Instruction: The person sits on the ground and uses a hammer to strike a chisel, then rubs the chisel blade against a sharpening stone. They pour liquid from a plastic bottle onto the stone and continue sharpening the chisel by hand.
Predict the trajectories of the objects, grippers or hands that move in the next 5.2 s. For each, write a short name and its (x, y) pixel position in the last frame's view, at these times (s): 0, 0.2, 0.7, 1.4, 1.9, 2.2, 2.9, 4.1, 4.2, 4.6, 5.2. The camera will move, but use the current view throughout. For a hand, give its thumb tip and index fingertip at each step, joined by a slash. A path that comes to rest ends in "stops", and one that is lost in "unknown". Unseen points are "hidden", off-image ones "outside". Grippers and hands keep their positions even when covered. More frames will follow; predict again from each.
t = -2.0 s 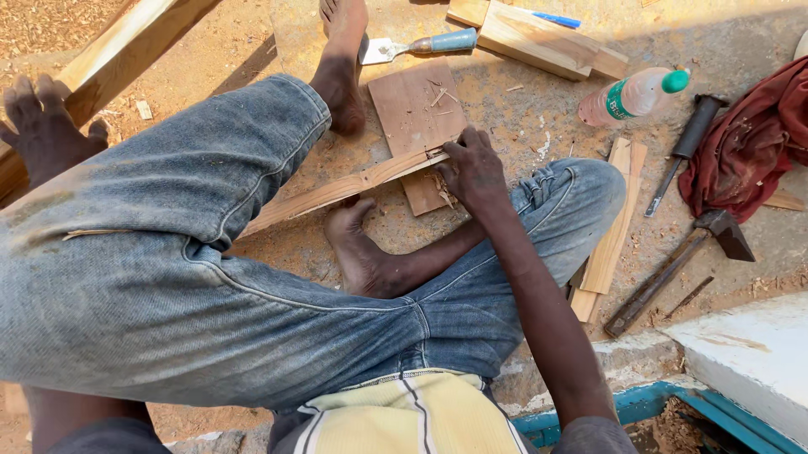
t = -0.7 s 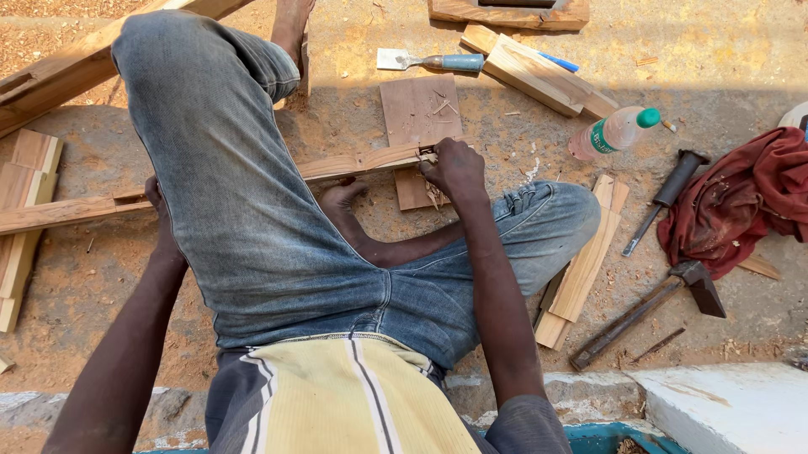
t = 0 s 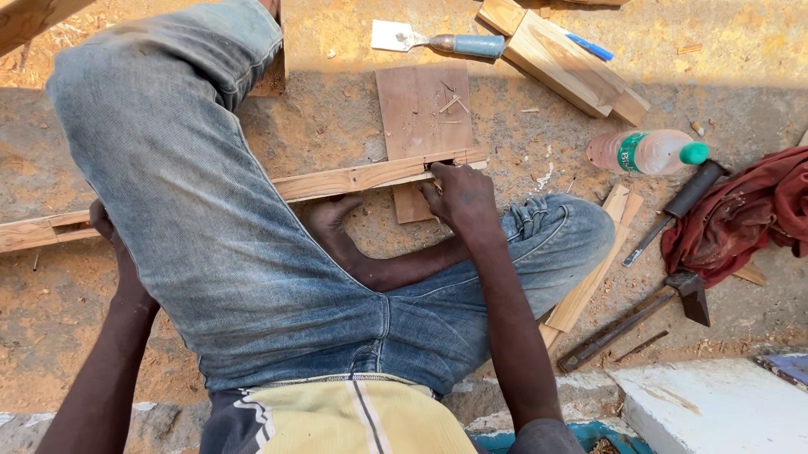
wide chisel with blue handle: (439, 42) (439, 42) (439, 42) (439, 42) (445, 55) (469, 68) (645, 261) (625, 228) (550, 170) (525, 147) (523, 149)
dark sharpening stone: outside outside outside outside outside outside hidden (500, 174) stops
stained wooden base board: outside outside outside outside outside outside (486, 45) (544, 106) (544, 106) (555, 95) (553, 94)
long wooden plank with mortises: (316, 185) (317, 192) (341, 181) (413, 172) (361, 172) stops
short wooden block with tenons: (563, 63) (563, 63) (563, 63) (563, 63) (563, 63) (563, 63) (563, 63) (563, 63) (544, 48) (547, 46) outside
left hand: (190, 219)/(116, 184) (179, 227)/(122, 202) (162, 198)/(162, 179) (440, 162)/(437, 145) (462, 23)/outside outside (553, 43)/outside (511, 67)/(559, 2) (508, 56)/(545, 18) (492, 73)/(548, 14) (509, 52)/outside
right hand: (424, 188)/(435, 172) (429, 187)/(431, 174) (429, 190)/(436, 166) (523, 176)/(523, 169) (441, 64)/(453, 49) (487, 109)/(492, 75) (595, 252)/(601, 257) (568, 210)/(562, 229) (501, 176)/(531, 196) (467, 162)/(523, 167) (471, 175)/(505, 183)

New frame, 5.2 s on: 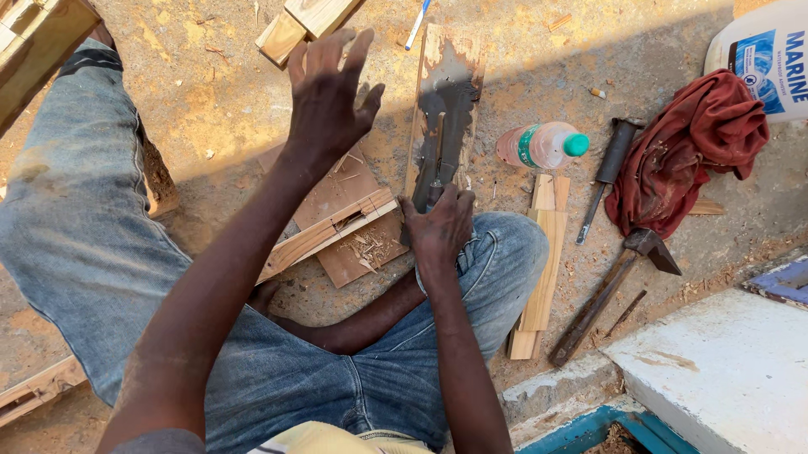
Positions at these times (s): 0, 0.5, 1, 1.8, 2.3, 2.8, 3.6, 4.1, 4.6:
wide chisel with blue handle: (437, 166) (444, 161) (493, 108) (483, 121) (483, 132) (478, 141) (501, 266) (532, 279) (514, 255)
dark sharpening stone: (420, 195) (430, 183) (450, 127) (440, 135) (444, 131) (443, 135) (445, 147) stops
stained wooden base board: (444, 107) (443, 100) (431, 196) stops
plastic bottle with green cap: (539, 146) (539, 146) (539, 146) (539, 146) (539, 146) (539, 146) (539, 146) (539, 146) (454, 99)
left hand: (380, 89)/(364, 28) (401, 169)/(392, 127) (437, 157)/(414, 112) (445, 166)/(421, 108) (444, 183)/(414, 104) (442, 200)/(420, 135) (414, 208)/(406, 206) (546, 187)/(532, 97) (443, 121)/(485, 65)
right hand: (400, 205)/(437, 200) (417, 203)/(454, 183) (462, 130)/(477, 132) (446, 132)/(466, 146) (447, 137)/(469, 148) (443, 161)/(469, 161) (482, 280)/(486, 270) (515, 278)/(516, 279) (500, 275)/(511, 242)

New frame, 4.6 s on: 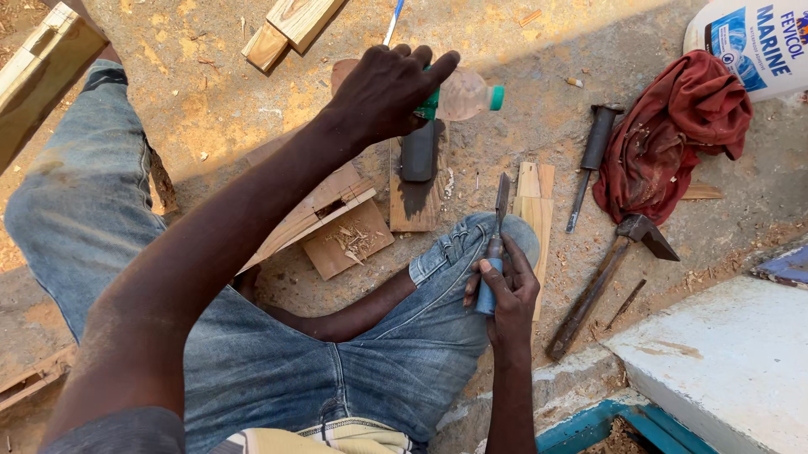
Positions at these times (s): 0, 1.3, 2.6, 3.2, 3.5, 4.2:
wide chisel with blue handle: (496, 242) (450, 207) (449, 210) (445, 210) (443, 192) (448, 165)
plastic bottle with green cap: (427, 93) (339, 104) (337, 54) (332, 93) (211, 84) (200, 102)
left hand: (421, 117)/(452, 58) (354, 127)/(356, 115) (360, 77)/(358, 76) (354, 117)/(337, 61) (264, 92)/(197, 58) (325, 168)/(294, 118)
right hand: (485, 263)/(497, 232) (448, 230)/(456, 201) (448, 234)/(454, 203) (448, 233)/(452, 203) (453, 208)/(454, 185) (461, 179)/(460, 158)

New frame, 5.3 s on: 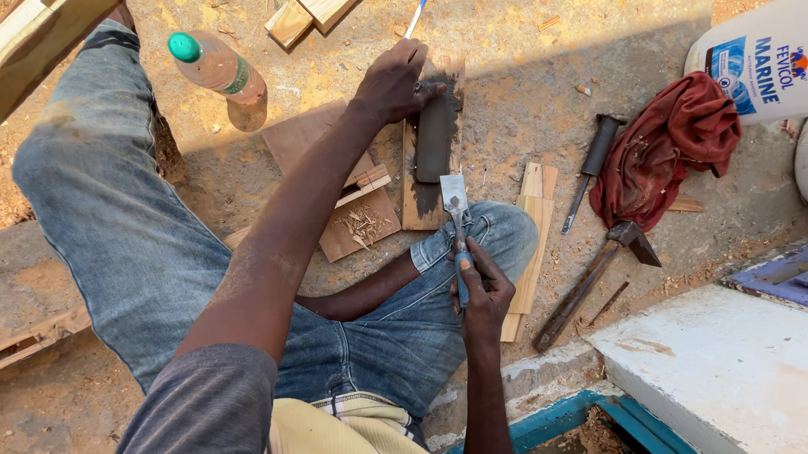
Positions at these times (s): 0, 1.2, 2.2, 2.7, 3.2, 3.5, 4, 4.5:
wide chisel with blue handle: (460, 237) (465, 226) (455, 205) (436, 200) (429, 210) (444, 147) (448, 136) (488, 147)
left hand: (446, 86)/(424, 46) (420, 209)/(444, 108) (421, 199)/(444, 93) (467, 241)/(467, 246) (459, 230)/(449, 243) (471, 176)/(463, 193) (483, 158)/(473, 177) (499, 208)/(506, 178)
right hand: (465, 261)/(469, 239) (470, 247)/(474, 226) (463, 229)/(465, 207) (451, 258)/(436, 268) (445, 253)/(427, 259) (455, 200)/(440, 207) (466, 185)/(453, 190) (507, 162)/(509, 140)

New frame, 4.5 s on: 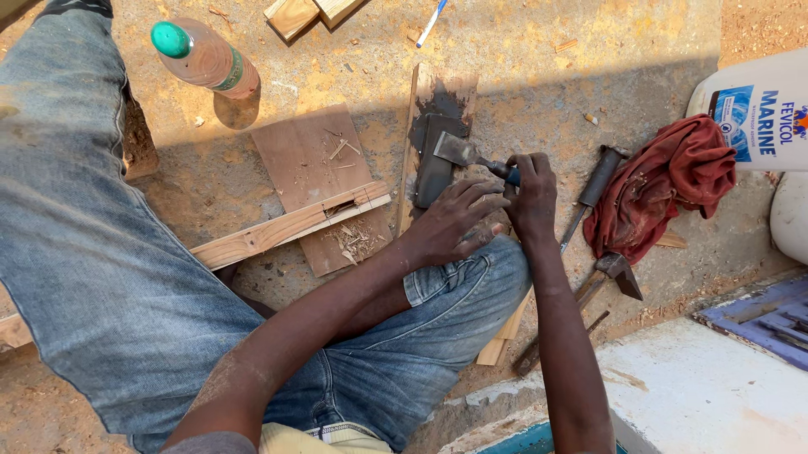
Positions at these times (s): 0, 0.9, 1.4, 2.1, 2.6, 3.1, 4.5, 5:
wide chisel with blue handle: (490, 165) (443, 179) (446, 170) (449, 153) (444, 173) (437, 194) (453, 142) (466, 170)
left hand: (497, 233)/(507, 202) (503, 212)/(478, 226) (506, 204)/(482, 216) (514, 185)/(487, 196) (503, 203)/(481, 213) (500, 218)/(477, 232) (526, 156)/(501, 170) (511, 223)/(511, 175)
right hand: (506, 183)/(512, 161) (470, 246)/(473, 231) (476, 245)/(473, 234) (475, 224)/(475, 208) (472, 242)/(470, 226) (467, 261)/(466, 244) (492, 206)/(493, 187) (513, 190)/(519, 175)

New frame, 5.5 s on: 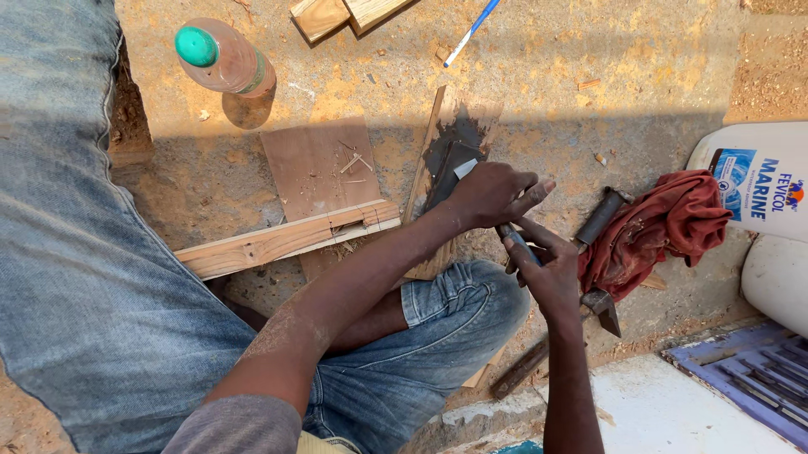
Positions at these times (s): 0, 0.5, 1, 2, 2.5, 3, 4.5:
wide chisel with blue handle: (502, 227) (453, 196) (484, 255) (465, 169) (517, 213) (498, 235) (428, 239)
left hand: (549, 192)/(527, 196) (515, 242)/(488, 250) (521, 221)/(488, 231) (528, 208)/(492, 212) (534, 234)/(540, 188) (539, 232)/(519, 214) (480, 290)/(449, 282)
right hand: (510, 240)/(518, 216) (468, 276)/(471, 265) (476, 262)/(482, 248) (477, 245)/(481, 228) (513, 228)/(522, 207) (497, 250)/(509, 223) (439, 301)/(423, 309)

